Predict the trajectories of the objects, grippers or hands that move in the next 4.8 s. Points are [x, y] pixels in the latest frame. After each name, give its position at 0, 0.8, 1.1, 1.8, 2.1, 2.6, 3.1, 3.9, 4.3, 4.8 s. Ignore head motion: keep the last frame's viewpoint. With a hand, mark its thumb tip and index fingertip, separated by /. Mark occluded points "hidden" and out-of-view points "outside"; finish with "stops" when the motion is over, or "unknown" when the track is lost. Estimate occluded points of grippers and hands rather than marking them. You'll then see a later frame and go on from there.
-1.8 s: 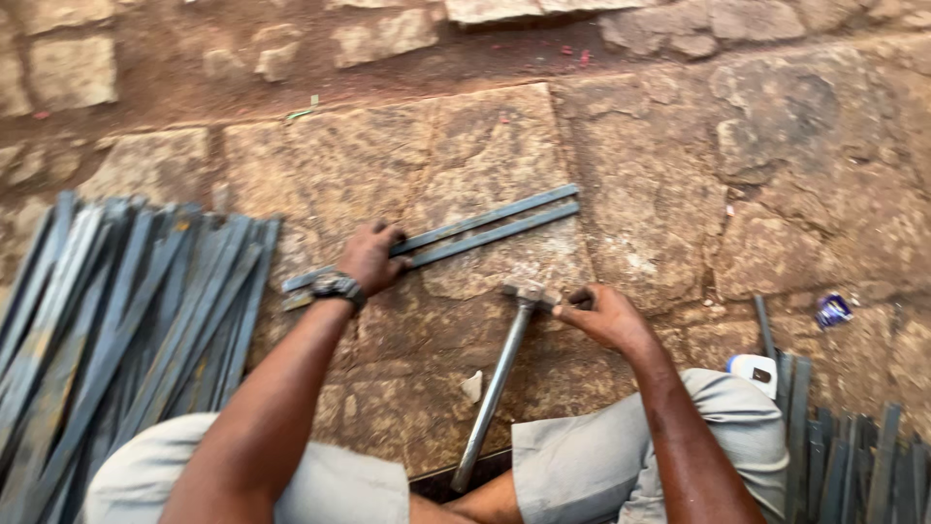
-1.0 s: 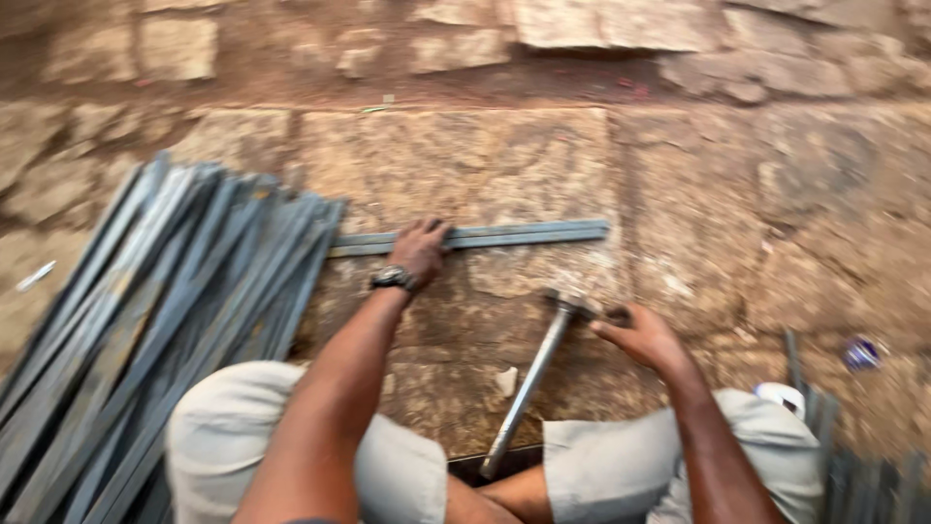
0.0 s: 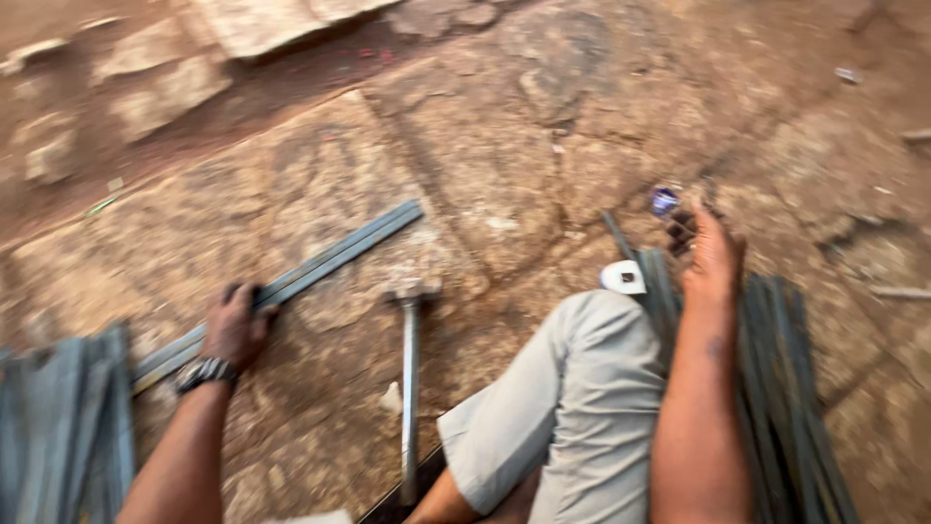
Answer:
steel hammer: [410, 376] [410, 376] [410, 376] [390, 330] [454, 286] [485, 193] [481, 185] [470, 189] [507, 92] [492, 200]
dark metal chisel: hidden hidden hidden hidden outside [272, 221] [351, 157] [376, 156] [410, 162] [370, 156]
pair of flat steel bars: [284, 288] [271, 271] stops
left hand: [271, 307]/[257, 286] [28, 316]/outside outside outside outside [306, 221]/[296, 222] [367, 169]/[362, 155] [385, 166]/[376, 162] [411, 168]/[405, 168] [390, 166]/[383, 162]
right hand: [692, 198]/[685, 203] [490, 260]/[494, 245] [382, 309]/[393, 269] [401, 312]/[410, 302] [449, 248]/[452, 265] [472, 185]/[471, 186] [472, 176]/[474, 189] [461, 182]/[461, 199] [470, 190]/[482, 186] [484, 211]/[485, 233]

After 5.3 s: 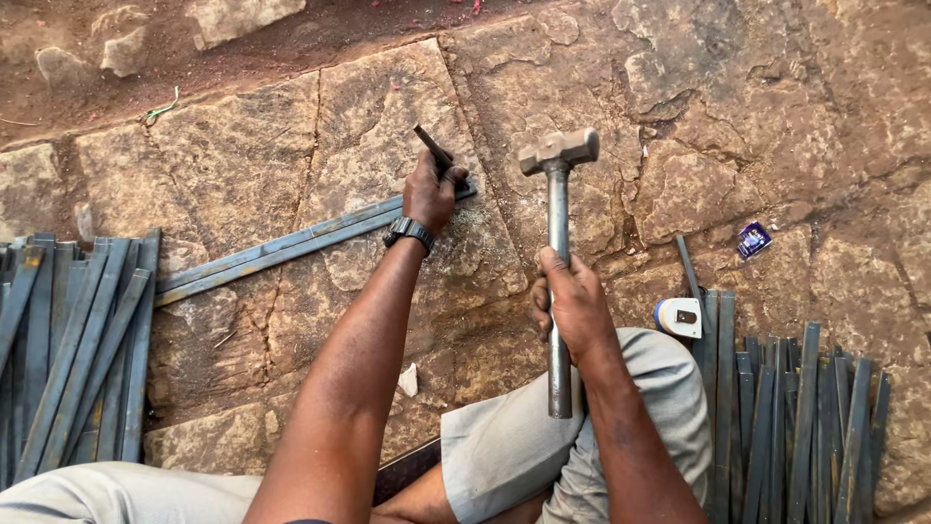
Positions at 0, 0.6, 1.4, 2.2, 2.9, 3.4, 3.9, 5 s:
steel hammer: [559, 250] [615, 195] [529, 232] [515, 236] [509, 230] [506, 234] [471, 211] [464, 248]
dark metal chisel: [438, 153] [472, 170] [283, 177] [338, 192] [319, 165] [319, 166] [372, 180] [356, 162]
pair of flat steel bars: [316, 237] [316, 237] [316, 237] [351, 215] [336, 213] stops
left hand: [450, 176]/[451, 161] [469, 172]/[465, 171] [300, 196]/[296, 185] [344, 218]/[328, 201] [343, 182]/[337, 174] [343, 182]/[336, 172] [367, 179]/[372, 174] [369, 186]/[366, 165]
right hand: [547, 252]/[540, 273] [554, 289]/[550, 276] [521, 231]/[516, 255] [507, 235]/[503, 256] [502, 233]/[497, 254] [497, 235]/[495, 257] [448, 279]/[455, 290] [460, 268]/[469, 290]

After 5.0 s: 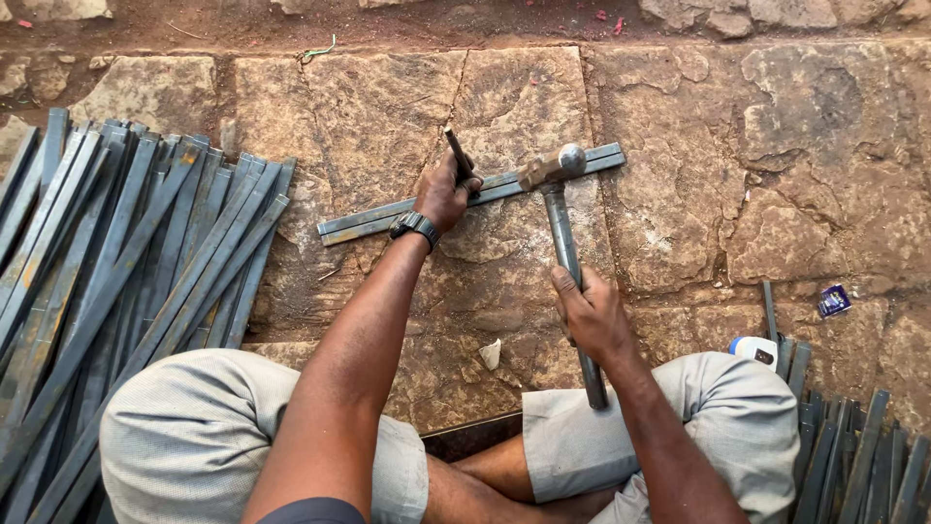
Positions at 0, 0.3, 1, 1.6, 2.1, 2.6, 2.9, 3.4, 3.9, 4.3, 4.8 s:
steel hammer: [566, 255] [564, 251] [650, 237] [613, 317] [604, 320] [601, 313] [581, 312] [577, 305] [568, 304] stops
dark metal chisel: [461, 157] [463, 160] [488, 179] [387, 151] [392, 204] [462, 185] [437, 185] [464, 179] [438, 160] stops
pair of flat steel bars: [473, 194] [473, 194] [473, 194] [473, 194] [501, 212] [582, 178] [577, 178] [595, 170] [607, 173] stops
left hand: [467, 182]/[469, 162] [470, 182]/[469, 166] [483, 184]/[486, 180] [379, 184]/[382, 165] [389, 233]/[381, 214] [470, 206]/[480, 176] [443, 210]/[431, 192] [466, 204]/[455, 185] [454, 178]/[451, 166] [450, 183]/[445, 168] [453, 182]/[443, 166]
right hand: [561, 272]/[560, 295] [558, 275]/[560, 295] [561, 275]/[561, 283] [593, 305]/[594, 323] [582, 313]/[583, 332] [580, 304]/[579, 323] [564, 303]/[563, 319] [559, 303]/[560, 319] [550, 307]/[555, 322] stops

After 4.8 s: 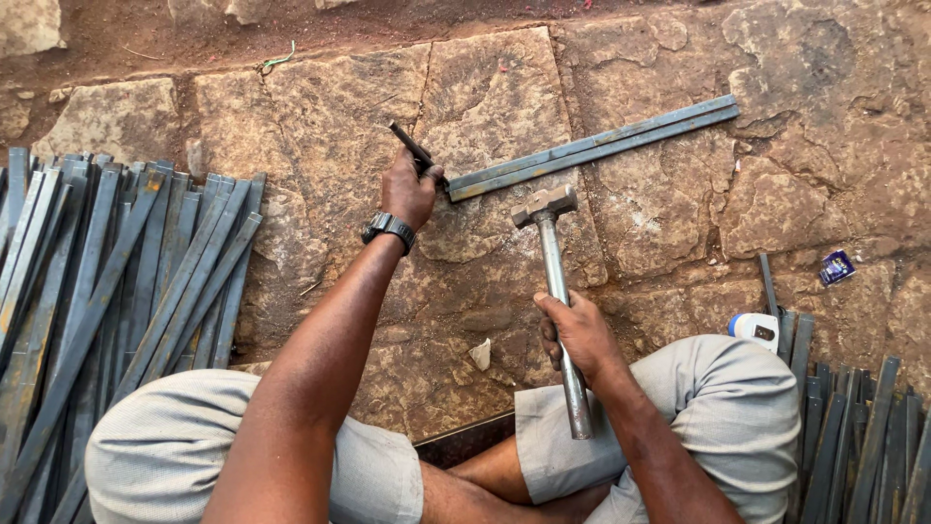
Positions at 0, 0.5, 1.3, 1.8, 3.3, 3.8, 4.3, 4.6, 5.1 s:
steel hammer: [559, 294] [557, 262] [579, 295] [569, 285] [542, 303] [495, 316] stops
dark metal chisel: [417, 154] [448, 168] [437, 151] [443, 149] [329, 74] [166, 189] [212, 158] [242, 157] [292, 151]
pair of flat steel bars: [591, 148] [591, 148] [591, 148] [591, 148] [591, 148] [591, 148] [603, 142] [746, 84] [651, 125]
left hand: [435, 173]/[424, 156] [445, 178]/[447, 169] [454, 170]/[442, 153] [457, 176]/[455, 162] [369, 82]/[356, 69] [187, 164]/[178, 172] [231, 129]/[235, 123] [236, 149]/[246, 142] [297, 185]/[295, 154]
right hand: [540, 297]/[544, 308] [541, 289]/[543, 310] [567, 296]/[562, 325] [557, 289]/[556, 316] [539, 320]/[552, 318] [462, 243]/[466, 204] [452, 186]/[456, 193] [583, 126]/[577, 133] [510, 121]/[514, 100]

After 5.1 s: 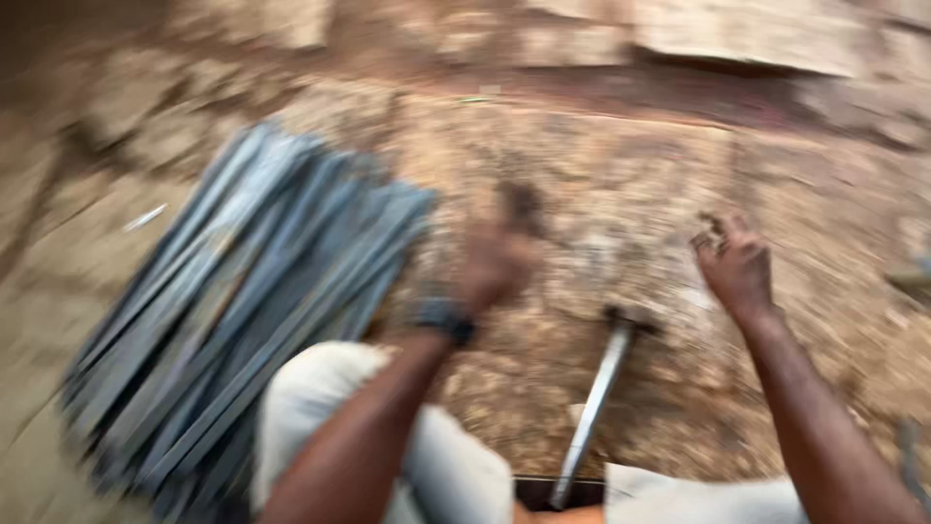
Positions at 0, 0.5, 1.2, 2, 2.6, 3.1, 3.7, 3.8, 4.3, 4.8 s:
dark metal chisel: [516, 211] [650, 267] [661, 259] [639, 250] [429, 175] [332, 149] [387, 146] [427, 179] [428, 224] [582, 232]
pair of flat steel bars: hidden [276, 362] [278, 386] [323, 362] [541, 293] [545, 283] [618, 290] [618, 296] [552, 291] [551, 290]
single flat steel bar: hidden hidden hidden hidden hidden [329, 365] [329, 365] [329, 365] [352, 326] [448, 314]
left hand: [509, 242]/[516, 214] [633, 280]/[631, 268] [640, 281]/[637, 264] [615, 263]/[629, 248] [473, 181]/[461, 185] [363, 141]/[352, 138] [410, 180]/[393, 170] [439, 221]/[413, 200] [415, 232]/[411, 234] [553, 237]/[556, 237]
right hand: [695, 234]/[704, 215] [370, 292]/[341, 258] [385, 305]/[365, 278] [415, 292]/[409, 283] [613, 295]/[613, 273] [618, 292]/[608, 250] [661, 306]/[672, 291] [659, 314]/[674, 297] [592, 302]/[607, 285] [748, 310]/[770, 296]

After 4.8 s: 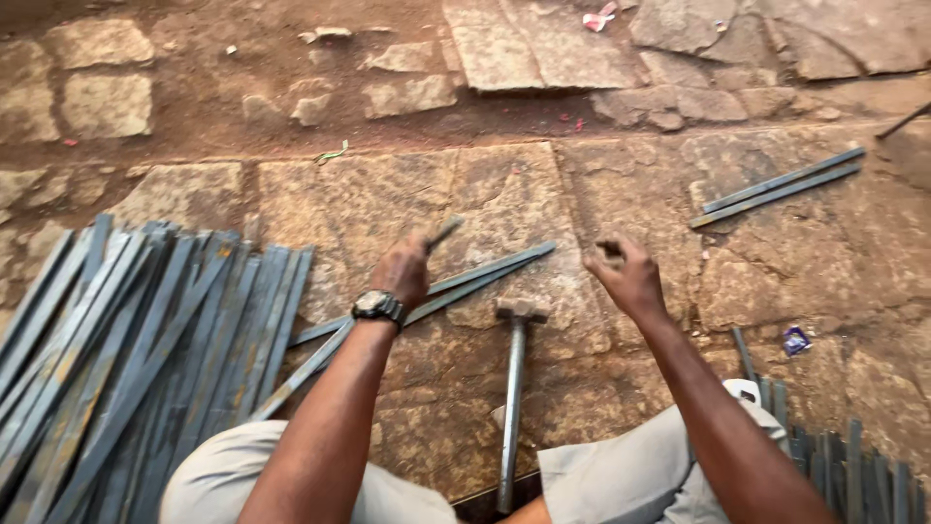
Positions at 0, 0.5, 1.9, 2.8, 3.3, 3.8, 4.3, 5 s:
dark metal chisel: [436, 239] [506, 242] [366, 272] [368, 280] [407, 285] [399, 284] [391, 283] [419, 269]
pair of flat steel bars: [425, 300] [425, 300] [403, 293] [416, 288] [413, 290] [416, 303] [418, 295] [431, 295]
single flat steel bar: [323, 354] [408, 256] [396, 280] [408, 279] [407, 276] [413, 282] [419, 277] [432, 279]
left hand: [412, 251]/[415, 250] [497, 245]/[491, 252] [364, 297]/[355, 283] [366, 303]/[356, 280] [381, 295]/[389, 297] [389, 308]/[382, 292] [393, 318]/[381, 294] [427, 313]/[405, 283]
right hand: [586, 262]/[598, 247] [582, 267]/[597, 245] [532, 258]/[536, 235] [551, 259]/[550, 254] [544, 246]/[542, 246] [527, 262]/[529, 256] [536, 266]/[536, 241] [582, 261]/[582, 234]

